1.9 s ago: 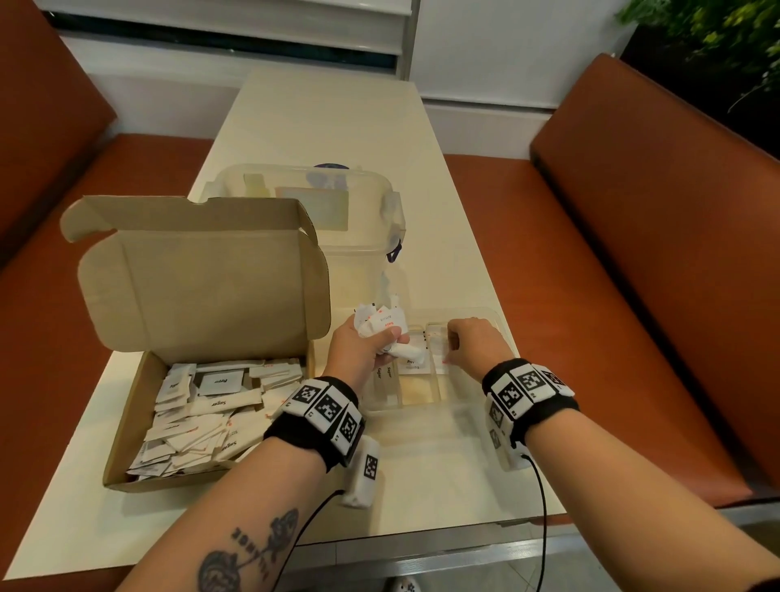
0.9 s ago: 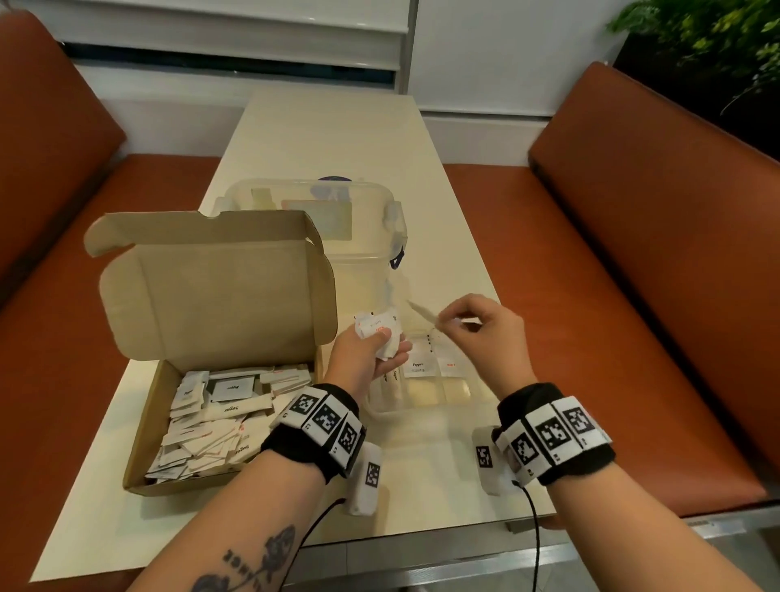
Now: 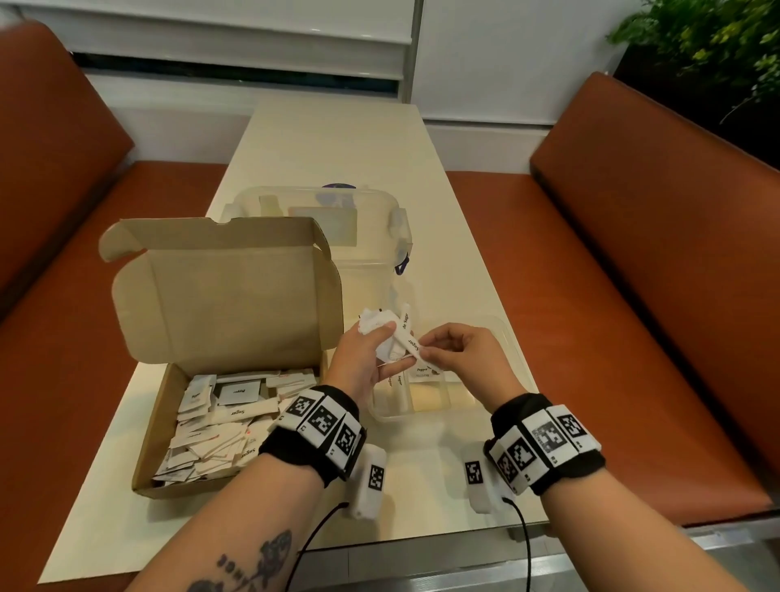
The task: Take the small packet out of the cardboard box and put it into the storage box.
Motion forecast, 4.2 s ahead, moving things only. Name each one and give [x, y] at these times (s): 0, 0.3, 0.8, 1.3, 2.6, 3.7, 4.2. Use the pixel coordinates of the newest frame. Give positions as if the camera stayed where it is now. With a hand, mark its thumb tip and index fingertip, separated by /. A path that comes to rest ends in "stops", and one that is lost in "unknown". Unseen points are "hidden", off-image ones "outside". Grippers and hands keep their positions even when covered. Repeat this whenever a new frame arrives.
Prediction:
bunch of white packets: [380, 330] [380, 334] [394, 336] [370, 327] [357, 333] [374, 320] [364, 316]
white stick packet: [412, 344] [414, 361] [424, 342] [404, 330] hidden hidden hidden
white stick packet: hidden hidden hidden hidden [378, 339] [413, 341] [393, 372]
left hand: [393, 323]/[395, 319] [401, 333]/[399, 326] [418, 347]/[414, 327] [393, 333]/[391, 319] [375, 336]/[373, 324] [388, 320]/[392, 309] [375, 319]/[374, 305]
right hand: [421, 352]/[421, 346] [419, 359]/[414, 355] [419, 327]/[434, 301] [408, 328]/[415, 319] [397, 349]/[387, 345] [408, 342]/[417, 338] [398, 365]/[388, 360]

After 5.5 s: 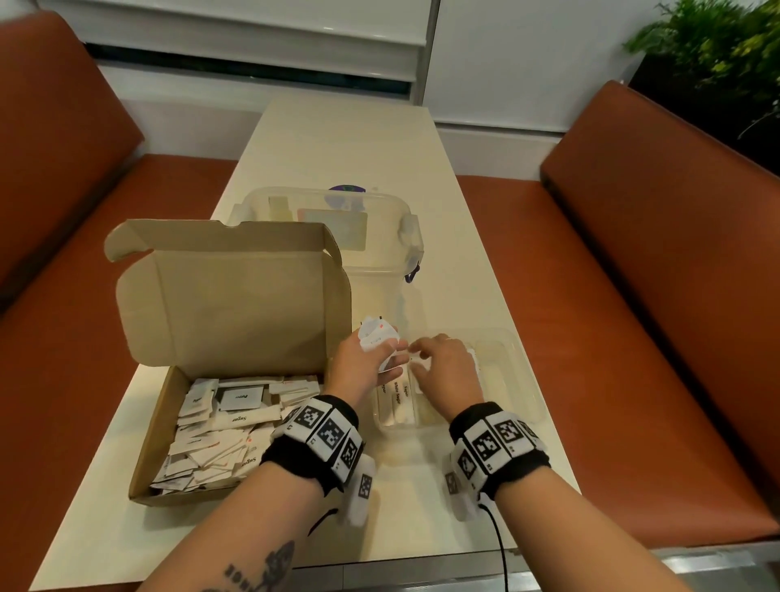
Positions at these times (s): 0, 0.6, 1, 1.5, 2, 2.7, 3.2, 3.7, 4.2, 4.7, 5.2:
bunch of white packets: [378, 334] [411, 352] [413, 356] [405, 353] [409, 353] [402, 355] [408, 357] [408, 358] [408, 358] [405, 356] [413, 355]
white packet with red print: hidden [413, 355] [419, 364] [440, 368] [435, 371] [462, 368] [459, 371] [458, 370] hidden hidden hidden
white packet with red print: hidden hidden hidden hidden hidden hidden hidden hidden [420, 366] [425, 367] [442, 375]
left hand: [395, 338]/[396, 329] [399, 331]/[419, 343] [414, 346]/[426, 347] [409, 354]/[417, 348] [419, 361]/[421, 347] [410, 357]/[408, 340] [414, 359]/[416, 344] [415, 361]/[414, 345] [406, 348]/[414, 347] [409, 354]/[416, 350] [425, 360]/[426, 346]
right hand: [412, 358]/[408, 344] [418, 361]/[414, 322] [436, 359]/[421, 345] [457, 362]/[439, 352] [446, 367]/[446, 349] [474, 369]/[473, 372] [467, 380]/[470, 373] [470, 379]/[473, 373] [425, 373]/[437, 362] [438, 364]/[447, 363] [441, 359]/[443, 353]

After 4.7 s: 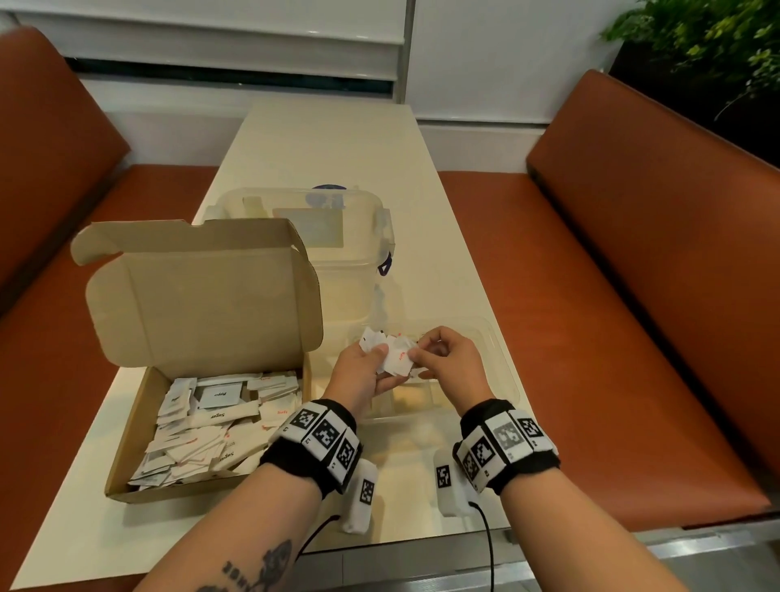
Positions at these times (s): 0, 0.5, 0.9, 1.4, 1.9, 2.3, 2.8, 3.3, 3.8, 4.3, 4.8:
white packet with red print: [399, 356] [416, 364] [437, 352] [435, 360] [435, 362] hidden hidden hidden hidden hidden hidden
white packet with red print: hidden hidden hidden hidden hidden [393, 355] [415, 361] [412, 359] [433, 357] [432, 359] hidden
left hand: [383, 345]/[391, 341] [398, 350]/[400, 336] [385, 350]/[385, 335] [384, 350]/[383, 336] [388, 355]/[389, 341] [385, 347]/[393, 341] [380, 344]/[397, 342] [392, 355]/[397, 346] [368, 340]/[389, 342] [377, 343]/[396, 346] [406, 364]/[408, 357]
right hand: [412, 353]/[419, 352] [414, 347]/[415, 342] [440, 347]/[444, 346] [440, 368]/[442, 368] [446, 367]/[447, 367] [397, 350]/[402, 352] [420, 342]/[415, 341] [413, 353]/[418, 350] [432, 370]/[432, 368] [439, 374]/[441, 368] [395, 355]/[398, 352]

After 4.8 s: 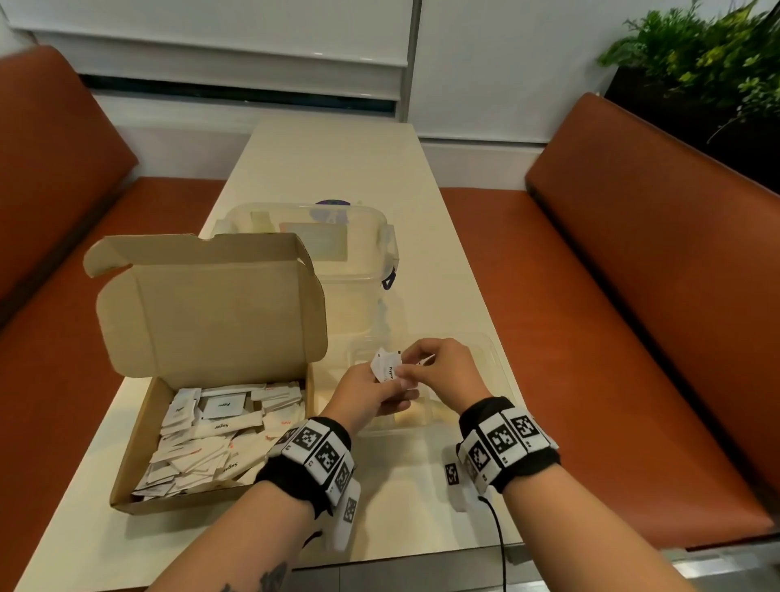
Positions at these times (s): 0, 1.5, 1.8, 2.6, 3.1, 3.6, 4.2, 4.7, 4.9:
bunch of white packets: [385, 365] [361, 364] [363, 364] hidden hidden hidden hidden hidden hidden
white pepper packet: [389, 366] [402, 379] [404, 380] [403, 387] hidden hidden hidden hidden hidden
white pepper packet: hidden [366, 368] [369, 368] [394, 362] [407, 378] [409, 375] [409, 374] [405, 378] [404, 380]
left hand: [409, 378]/[411, 370] [360, 350]/[376, 352] [361, 350]/[378, 352] [386, 363]/[382, 360] [401, 384]/[397, 371] [393, 387]/[394, 366] [392, 384]/[394, 365] [342, 336]/[333, 336] [271, 350]/[268, 360]
right hand: [398, 368]/[402, 365] [407, 372]/[407, 360] [413, 371]/[415, 366] [404, 357]/[407, 359] [415, 382]/[414, 386] [424, 385]/[417, 381] [418, 381]/[420, 379] [363, 360]/[371, 363] [290, 387]/[297, 388]

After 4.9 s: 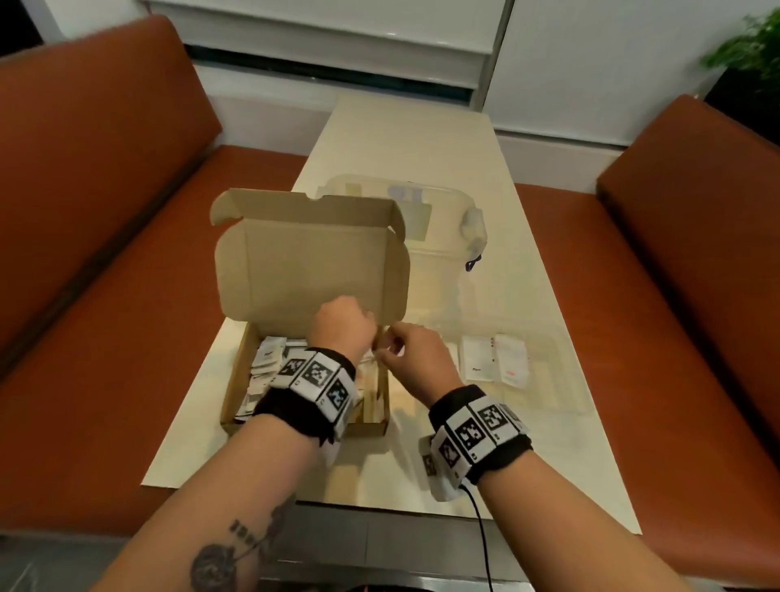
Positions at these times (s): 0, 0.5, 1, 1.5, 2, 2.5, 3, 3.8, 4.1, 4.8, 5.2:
bunch of stick and flat packets: hidden hidden hidden [315, 313] [351, 303] [368, 308] [358, 295] [455, 307] [489, 328] stops
stevia packet with green logo: hidden hidden hidden hidden hidden [383, 341] [424, 324] [499, 324] [528, 328] [549, 311] [525, 333]
left hand: [363, 311]/[357, 320] [314, 369]/[298, 360] [306, 368]/[297, 364] [317, 321]/[298, 297] [362, 304]/[362, 297] [374, 304]/[376, 297] [366, 308]/[366, 295] [469, 326]/[477, 321] [507, 322]/[516, 317] [504, 338]/[502, 321] [512, 323]/[507, 321]
right hand: [378, 347]/[384, 349] [353, 374]/[358, 360] [353, 380]/[358, 359] [361, 363]/[362, 356] [365, 321]/[365, 312] [381, 330]/[383, 317] [427, 320]/[436, 304] [498, 321]/[490, 316] [524, 324]/[538, 320] [545, 317]/[547, 307] [534, 342]/[523, 328]

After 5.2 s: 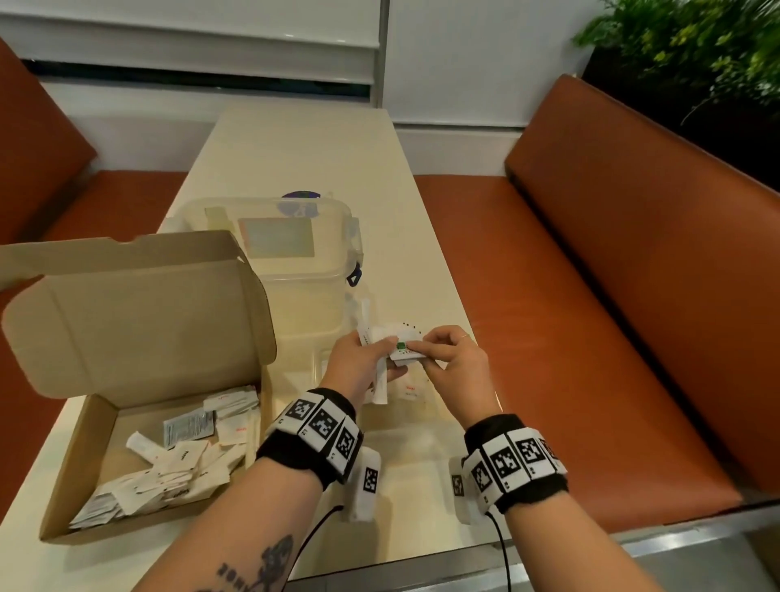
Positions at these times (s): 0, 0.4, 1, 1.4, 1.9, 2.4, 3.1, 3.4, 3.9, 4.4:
bunch of stick and flat packets: [379, 348] [378, 357] [377, 355] [372, 354] [374, 352] [374, 356] [349, 351] [328, 351] stops
stevia packet with green logo: [407, 349] [407, 360] [450, 351] [437, 356] [436, 368] stops
white pepper packet: hidden hidden [398, 356] [393, 355] [396, 354] [395, 358] [379, 363] [379, 371] [372, 376] [375, 377]
left hand: [396, 338]/[394, 335] [394, 352]/[392, 338] [380, 354]/[379, 339] [375, 354]/[375, 338] [378, 353]/[378, 337] [377, 355]/[378, 340] [358, 355]/[358, 338] [336, 351]/[335, 339] [330, 355]/[328, 342] [332, 353]/[329, 343]
right hand: [421, 354]/[408, 341] [414, 361]/[419, 332] [459, 344]/[456, 344] [454, 348]/[443, 343] [448, 363]/[441, 367] [435, 367]/[434, 366] [386, 355]/[392, 348] [379, 369]/[384, 370] [385, 378]/[381, 376] [375, 377]/[378, 378]

